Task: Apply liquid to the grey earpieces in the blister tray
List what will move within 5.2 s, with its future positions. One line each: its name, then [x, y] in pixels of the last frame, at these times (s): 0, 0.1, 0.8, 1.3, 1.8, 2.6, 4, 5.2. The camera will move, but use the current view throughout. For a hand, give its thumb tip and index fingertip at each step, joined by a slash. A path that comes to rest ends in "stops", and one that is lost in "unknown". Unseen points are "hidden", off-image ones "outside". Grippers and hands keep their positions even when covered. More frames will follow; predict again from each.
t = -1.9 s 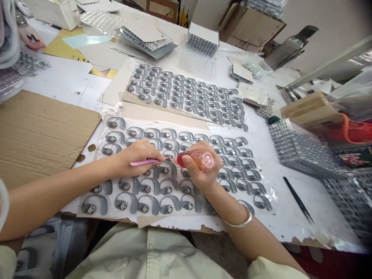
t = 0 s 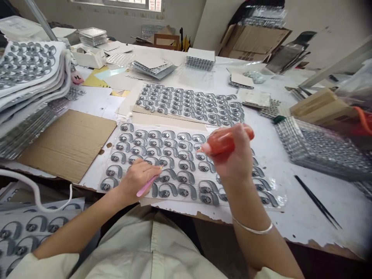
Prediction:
red liquid squeeze bottle: [228, 140] [208, 149] [179, 155] [178, 156] [179, 155] [178, 156] [183, 157] [182, 162]
pink tweezers: [148, 184] [149, 185] [149, 193] [148, 193] [148, 194] [147, 195] [147, 191] [149, 179]
right hand: [236, 125]/[222, 137] [206, 140]/[202, 145] [169, 153]/[174, 152] [169, 154]/[173, 152] [170, 154]/[173, 154] [170, 154]/[174, 152] [175, 154]/[180, 152] [172, 160]/[176, 157]

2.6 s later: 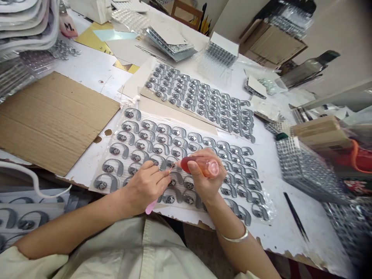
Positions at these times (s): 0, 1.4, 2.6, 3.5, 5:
red liquid squeeze bottle: [199, 166] [206, 169] [204, 175] [203, 176] [200, 176]
pink tweezers: [153, 203] [154, 200] [156, 184] [158, 155] [156, 151]
left hand: [168, 178]/[169, 181] [167, 178]/[171, 180] [164, 175]/[170, 177] [168, 166]/[170, 166] [166, 165]/[168, 164]
right hand: [189, 161]/[194, 158] [197, 163]/[201, 161] [190, 169]/[197, 166] [189, 170]/[196, 168] [188, 170]/[193, 167]

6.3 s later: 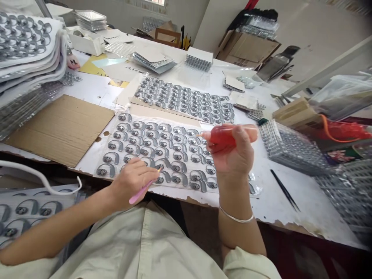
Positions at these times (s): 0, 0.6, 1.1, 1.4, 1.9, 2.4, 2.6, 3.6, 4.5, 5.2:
red liquid squeeze bottle: [230, 135] [186, 166] [178, 165] [177, 166] [177, 165] [177, 165] [178, 165] [182, 166] [184, 168] [184, 169]
pink tweezers: [143, 190] [147, 202] [149, 209] [149, 209] [148, 209] [148, 209] [147, 209] [147, 207] [146, 201] [144, 196]
right hand: [238, 126]/[221, 132] [177, 161]/[180, 160] [168, 161]/[173, 160] [167, 161]/[172, 161] [167, 161]/[172, 161] [168, 160]/[173, 161] [169, 160]/[173, 161] [172, 159]/[177, 160] [174, 161]/[178, 165] [174, 162]/[179, 165]

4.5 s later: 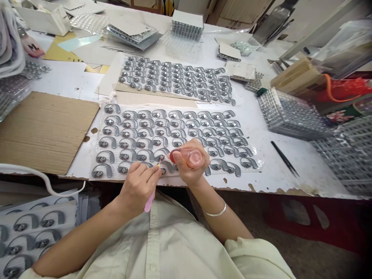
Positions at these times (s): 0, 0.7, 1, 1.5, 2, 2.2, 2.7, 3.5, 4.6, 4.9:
red liquid squeeze bottle: [187, 157] [187, 158] [187, 159] [187, 159] [186, 160] [189, 160] [185, 160] [182, 161] [235, 157] [280, 181]
pink tweezers: [151, 198] [147, 193] [143, 184] [138, 177] [137, 176] [137, 175] [136, 170] [136, 163] [135, 198] [162, 214]
left hand: [156, 174]/[162, 172] [154, 174]/[161, 171] [154, 170]/[158, 170] [151, 168]/[156, 167] [151, 168]/[155, 167] [150, 167]/[155, 167] [150, 164]/[154, 165] [151, 161]/[153, 162] [149, 180]/[153, 179] [156, 192]/[157, 189]
right hand: [174, 152]/[180, 154] [175, 153]/[181, 155] [174, 153]/[181, 155] [174, 154]/[180, 157] [173, 154]/[179, 157] [176, 155]/[181, 157] [173, 155]/[177, 155] [170, 155]/[174, 154] [254, 147]/[237, 152] [320, 178]/[279, 180]

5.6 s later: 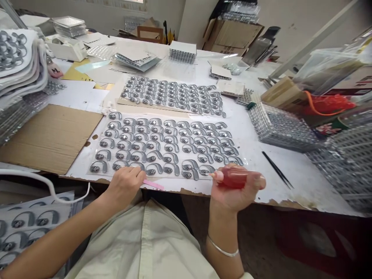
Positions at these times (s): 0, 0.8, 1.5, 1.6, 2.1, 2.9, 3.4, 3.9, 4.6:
red liquid squeeze bottle: [236, 178] [197, 157] [173, 164] [172, 165] [166, 165] [167, 164] [168, 165] [168, 165] [172, 166]
pink tweezers: [151, 184] [119, 195] [137, 204] [137, 205] [138, 211] stops
left hand: [140, 174]/[140, 180] [139, 180]/[144, 169] [147, 184]/[152, 178] stops
right hand: [255, 171]/[242, 181] [201, 151]/[195, 153] [171, 161]/[171, 158] [167, 162]/[169, 159] [156, 163]/[161, 160] [157, 161]/[162, 160] [158, 162]/[163, 160] [158, 161]/[163, 160] [162, 162]/[168, 161]

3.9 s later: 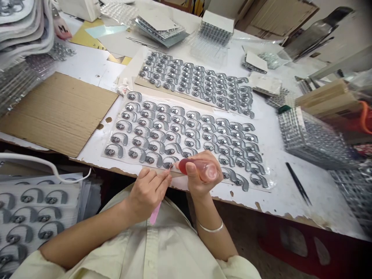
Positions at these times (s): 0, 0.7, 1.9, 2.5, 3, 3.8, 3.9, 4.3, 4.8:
red liquid squeeze bottle: [198, 169] [202, 171] [202, 173] [202, 176] [201, 177] stops
pink tweezers: [156, 211] [156, 210] [156, 207] [152, 197] [149, 188] [147, 177] stops
left hand: [167, 181]/[172, 177] [167, 181]/[173, 178] [166, 180]/[173, 177] [165, 177]/[172, 177] [165, 176]/[170, 175] [162, 174]/[167, 171] stops
right hand: [186, 162]/[192, 161] [192, 164]/[196, 163] [189, 167]/[196, 165] [188, 169]/[195, 167] [188, 170]/[195, 168] [186, 172]/[192, 170] stops

